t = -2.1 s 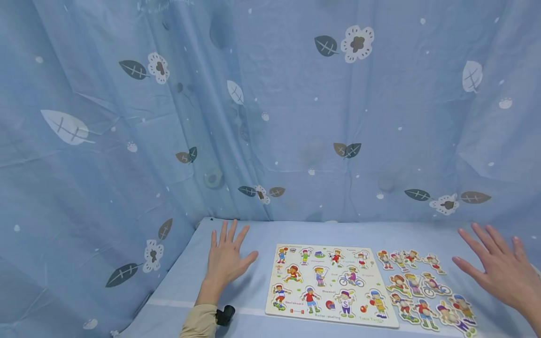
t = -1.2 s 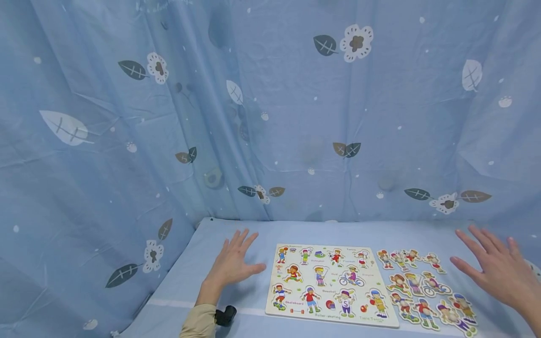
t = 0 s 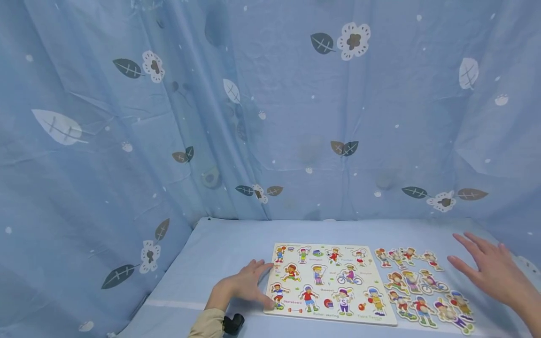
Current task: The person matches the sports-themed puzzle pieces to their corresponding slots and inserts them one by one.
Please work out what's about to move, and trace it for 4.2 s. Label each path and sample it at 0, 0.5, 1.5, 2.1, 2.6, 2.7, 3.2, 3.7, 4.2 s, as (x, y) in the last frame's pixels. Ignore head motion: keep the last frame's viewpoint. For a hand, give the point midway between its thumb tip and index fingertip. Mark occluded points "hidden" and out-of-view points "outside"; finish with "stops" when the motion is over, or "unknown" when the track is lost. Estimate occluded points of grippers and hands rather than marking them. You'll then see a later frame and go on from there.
right hand: (450, 245) (440, 249) (412, 255) (395, 254) (387, 255) (385, 256) (380, 259) stops

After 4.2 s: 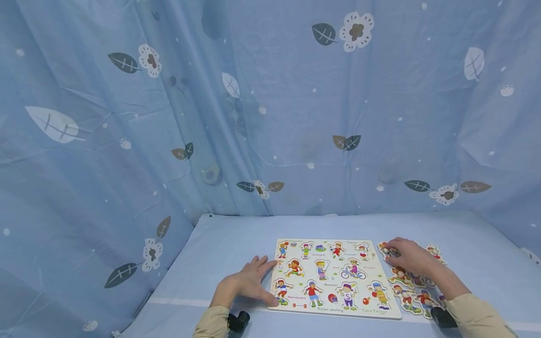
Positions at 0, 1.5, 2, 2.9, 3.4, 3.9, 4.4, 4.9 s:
basketball player puzzle piece: (386, 251) (362, 247) (351, 243) (327, 242) (306, 248) (298, 248) (292, 247) (289, 247)
right hand: (383, 256) (359, 251) (347, 247) (324, 247) (303, 253) (294, 253) (287, 252) (284, 252)

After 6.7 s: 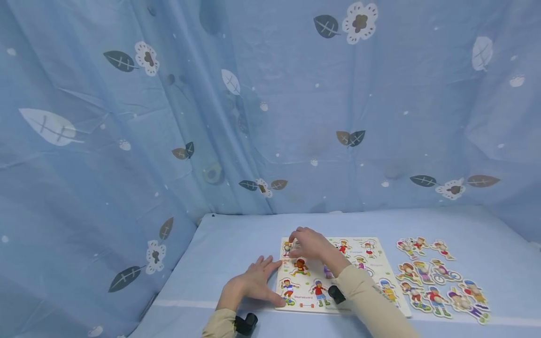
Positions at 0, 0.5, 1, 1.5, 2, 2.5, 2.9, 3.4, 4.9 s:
right hand: (287, 250) (305, 245) (325, 239) (353, 239) (378, 238) (387, 244) (396, 249) (401, 254) (392, 250)

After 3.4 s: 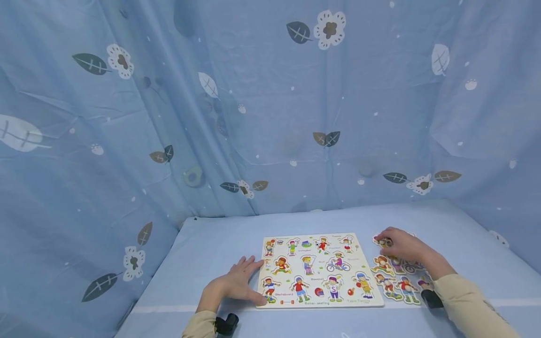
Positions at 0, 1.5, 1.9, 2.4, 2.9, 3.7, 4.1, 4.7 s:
green-shirted child puzzle piece: (382, 242) (375, 240) (372, 238) (365, 233) (350, 232) (326, 231) (316, 233) (304, 238)
right hand: (376, 248) (367, 245) (366, 242) (358, 239) (343, 238) (321, 237) (309, 238) (296, 244)

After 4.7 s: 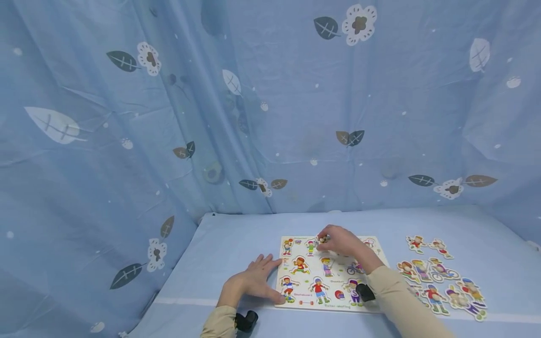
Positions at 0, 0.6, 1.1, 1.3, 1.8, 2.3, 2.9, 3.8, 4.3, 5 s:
green-shirted child puzzle piece: (324, 239) (312, 244) stops
right hand: (315, 244) (305, 249) (305, 251) (304, 251) (304, 252) (303, 252) (309, 250) (331, 245) (354, 240) (385, 244)

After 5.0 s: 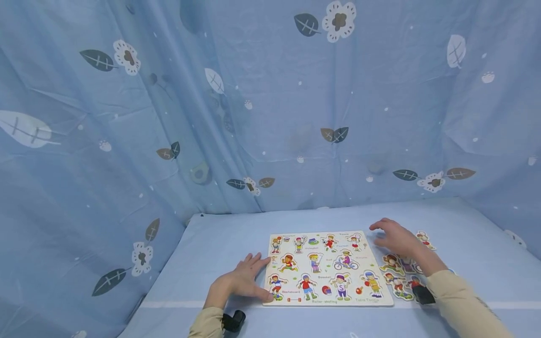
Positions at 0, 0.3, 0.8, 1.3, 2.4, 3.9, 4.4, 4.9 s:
red-shirted soccer player puzzle piece: (401, 236) (401, 236) (401, 236) (402, 236) (394, 234) (367, 232) (357, 232) (345, 233)
right hand: (371, 238) (381, 238) (396, 240) (397, 240) (391, 239) (362, 236) (352, 235) (340, 237)

